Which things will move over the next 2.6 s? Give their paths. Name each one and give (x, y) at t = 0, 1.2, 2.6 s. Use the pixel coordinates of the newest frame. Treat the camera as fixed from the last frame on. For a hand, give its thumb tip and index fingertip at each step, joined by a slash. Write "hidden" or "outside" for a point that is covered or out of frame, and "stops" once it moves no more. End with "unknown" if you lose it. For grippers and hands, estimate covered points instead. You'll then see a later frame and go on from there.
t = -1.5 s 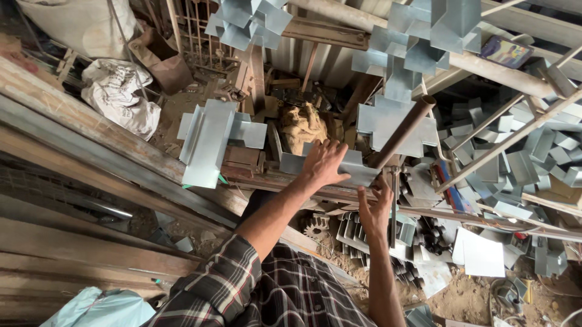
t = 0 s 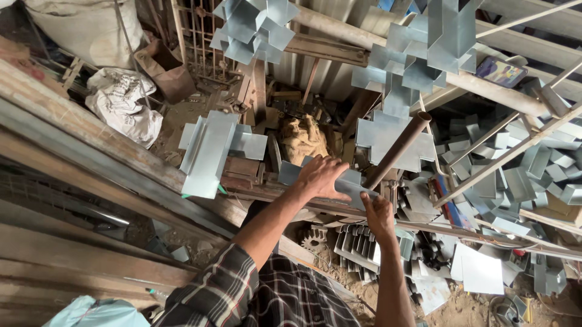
folded sheet metal piece: (331, 183) (312, 243) (302, 222)
thin steel lever handle: (391, 224) (391, 224) (388, 238)
left hand: (346, 203)/(343, 163) (296, 219)/(323, 227) (305, 224)/(283, 209)
right hand: (363, 195)/(364, 207) (324, 282)/(324, 271) (384, 241)/(382, 262)

